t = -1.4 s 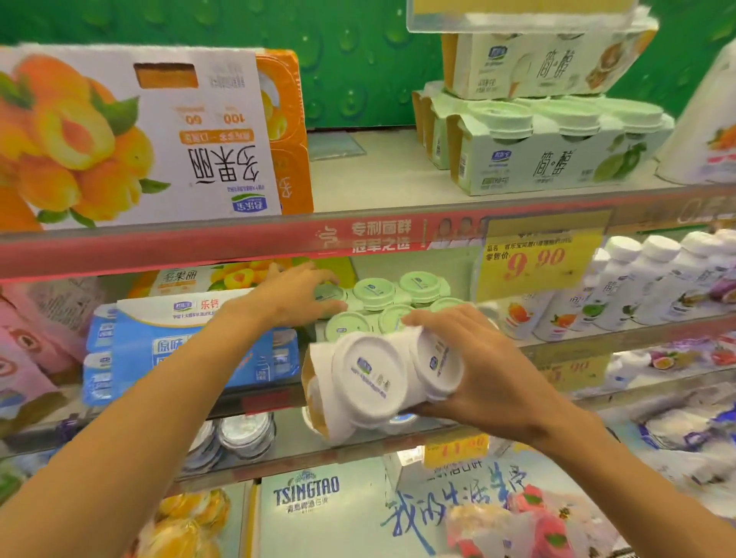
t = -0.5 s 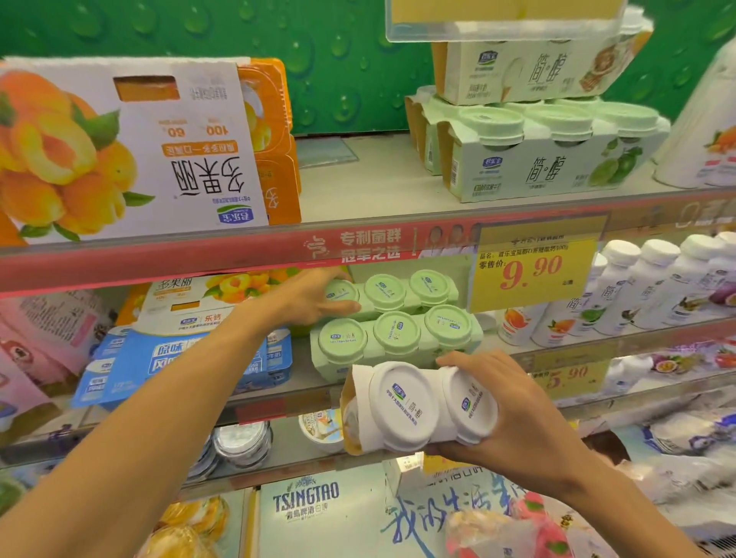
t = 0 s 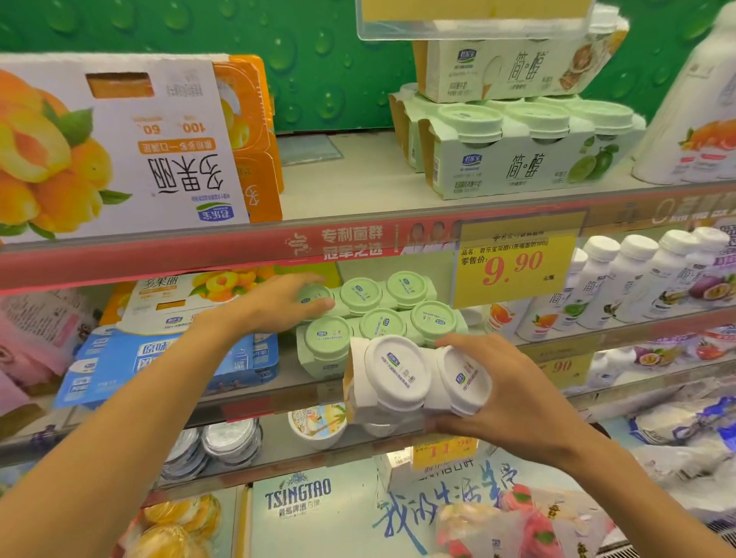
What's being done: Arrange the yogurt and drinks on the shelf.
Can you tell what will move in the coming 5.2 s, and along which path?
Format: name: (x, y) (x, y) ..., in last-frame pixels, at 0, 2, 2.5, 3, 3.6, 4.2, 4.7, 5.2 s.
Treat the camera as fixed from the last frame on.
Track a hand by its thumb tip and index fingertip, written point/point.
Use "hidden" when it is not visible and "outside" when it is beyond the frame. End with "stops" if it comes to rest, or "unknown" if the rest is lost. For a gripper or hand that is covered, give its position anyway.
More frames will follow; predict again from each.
white three-cup yogurt pack: (416, 377) outside outside (646, 53) (606, 59) (573, 62) (579, 56) (571, 64)
green three-cup yogurt pack: (362, 296) (401, 280) stops
yellow 5.90 price tag in clear holder: (474, 16) hidden hidden outside outside outside outside outside
right hand: (429, 431)/(430, 343) outside outside (715, 23)/outside (671, 32)/(683, 6) (648, 46)/(648, 9) (652, 37)/outside (652, 44)/(663, 14)

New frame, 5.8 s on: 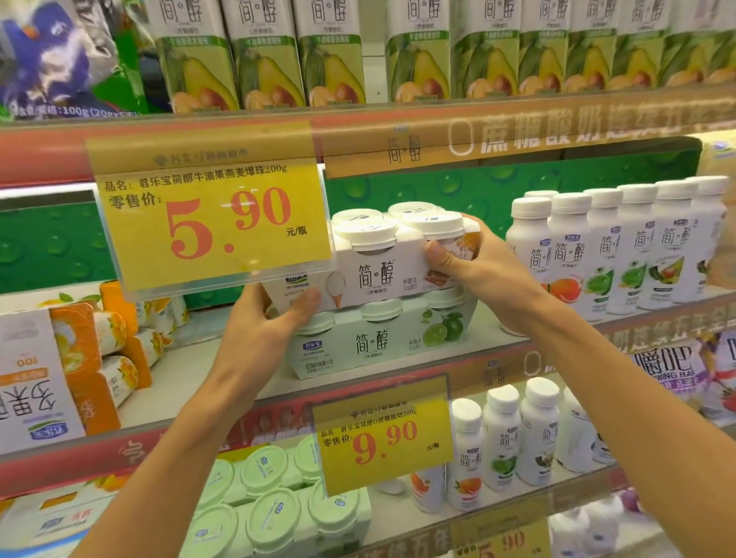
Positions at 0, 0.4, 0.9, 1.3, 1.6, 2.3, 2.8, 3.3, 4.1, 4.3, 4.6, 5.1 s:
white three-cup yogurt pack: (374, 265) (371, 266) (355, 285) stops
small white grapefruit yogurt bottle: (389, 486) (389, 486) (389, 486) (389, 486) (389, 486) (389, 486) (382, 484) (376, 482) (376, 490) (382, 490) (369, 500) (384, 500)
left hand: (317, 290)/(307, 272) (316, 310)/(308, 279) (307, 465)/(291, 457) (339, 534)/(320, 493) (306, 538)/(304, 493) (292, 547)/(293, 491) stops
right hand: (423, 249)/(436, 220) (419, 270)/(439, 242) (463, 408)/(482, 399) (427, 538)/(423, 518) (395, 556)/(382, 494) (385, 536)/(374, 486) (371, 503)/(370, 482) (364, 508)/(364, 492) (360, 504)/(377, 523) (364, 502)/(380, 509) (354, 512)/(384, 500) (372, 519)/(403, 487)

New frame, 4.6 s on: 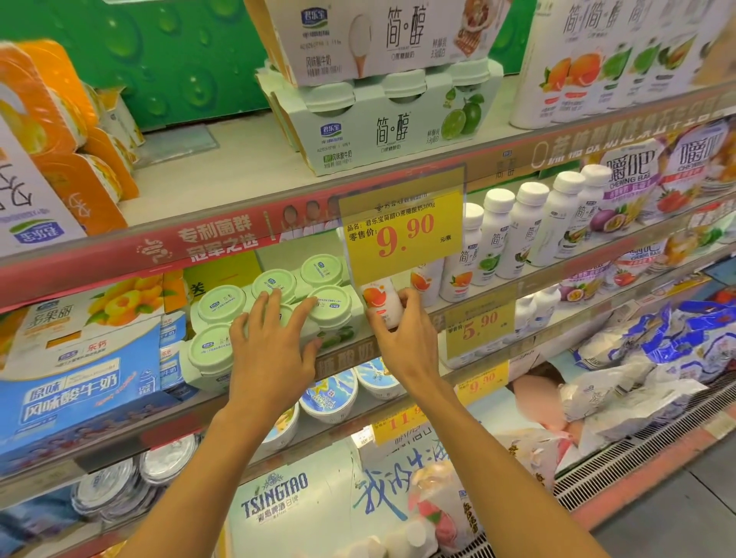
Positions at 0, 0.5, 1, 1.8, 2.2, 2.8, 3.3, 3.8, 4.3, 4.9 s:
green three-cup yogurt pack: (271, 330) (271, 330) (271, 330) (275, 336) (277, 333) (287, 330) (273, 334) stops
orange and white peach yogurt multipack: (40, 173) (40, 173) (40, 173) (40, 173) (40, 173) (40, 173) (40, 173) outside outside outside
left hand: (313, 340)/(308, 300) (314, 339)/(310, 299) (313, 342)/(309, 300) (312, 335)/(280, 286) (273, 351)/(249, 302) (275, 349)/(236, 298) (38, 352)/(34, 343) outside outside unknown
right hand: (368, 308)/(392, 298) (383, 312)/(407, 288) (376, 314)/(402, 291) (381, 310)/(400, 304) (334, 304)/(350, 289) (333, 306)/(358, 287) (212, 333)/(217, 336) outside/(22, 120) outside/(23, 107) outside

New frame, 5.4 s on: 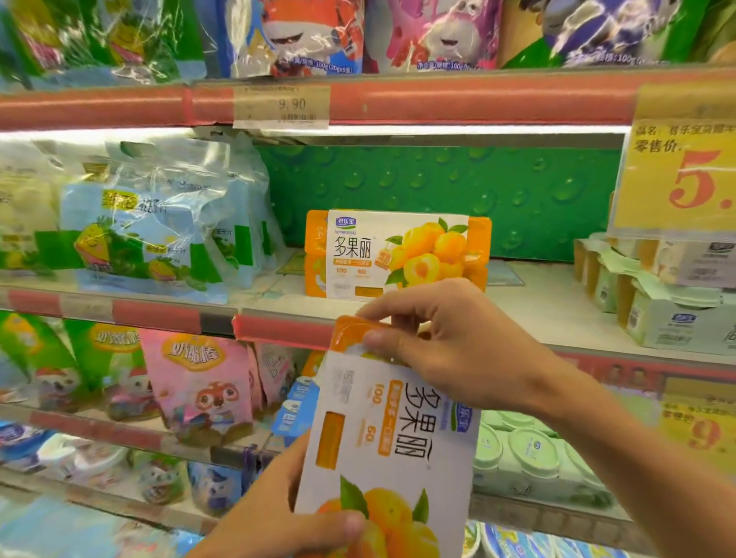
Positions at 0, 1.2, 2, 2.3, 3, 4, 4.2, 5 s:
orange and white peach yogurt multipack: (385, 466) (390, 281) (388, 272) stops
blue and white yogurt multipack: (297, 412) (297, 412) (297, 412) (297, 412) (297, 412) (351, 419) (351, 425) (351, 429)
left hand: (374, 528)/(358, 408) (337, 262)/(349, 254) (318, 264)/(305, 256) (320, 269)/(302, 263) (310, 285)/(282, 265) (303, 419)/(296, 410) (299, 426)/(290, 413) (296, 431)/(286, 415)
right hand: (368, 330)/(354, 325) (460, 280)/(458, 263) (448, 241)/(461, 248) (448, 243)/(465, 225) (453, 264)/(498, 242) (373, 448)/(392, 373) (371, 458)/(388, 375) (366, 353)/(367, 368)

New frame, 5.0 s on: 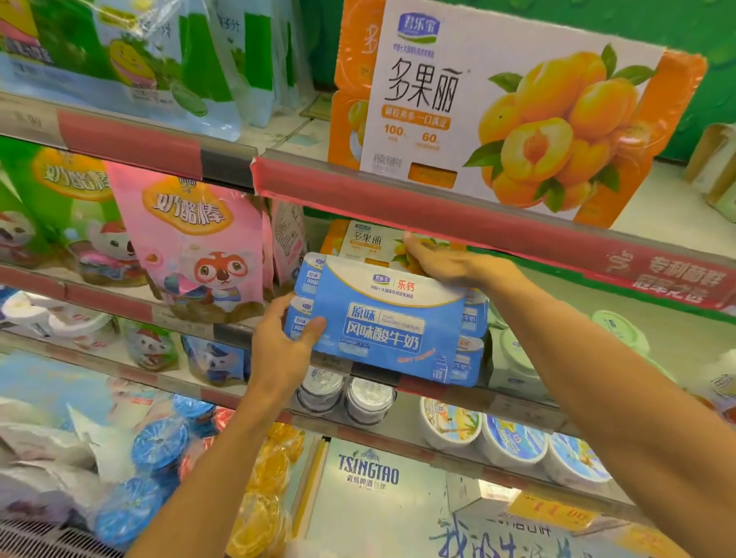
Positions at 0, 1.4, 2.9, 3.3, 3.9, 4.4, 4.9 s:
left hand: (319, 317)/(306, 299) (337, 341)/(305, 302) (338, 320)/(308, 282) (281, 386)/(268, 358) outside outside outside
right hand: (403, 241)/(396, 258) (394, 296)/(409, 273) (415, 310)/(439, 264) (418, 384)/(425, 359) outside outside outside

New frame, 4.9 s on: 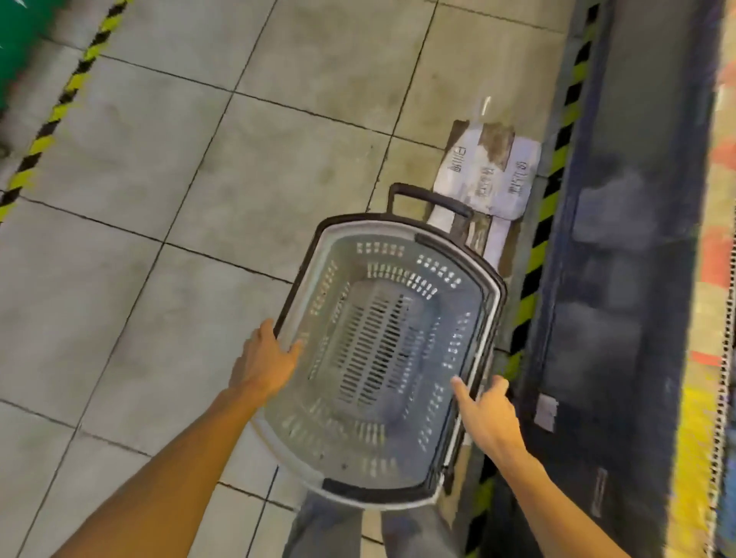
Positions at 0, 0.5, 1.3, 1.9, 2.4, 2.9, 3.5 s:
gray shopping basket: (379, 351) (361, 357) hidden hidden hidden outside outside
left hand: (299, 339)/(269, 322) (268, 319)/(247, 329) unknown
right hand: (455, 375)/(500, 377) (461, 348)/(493, 350) unknown

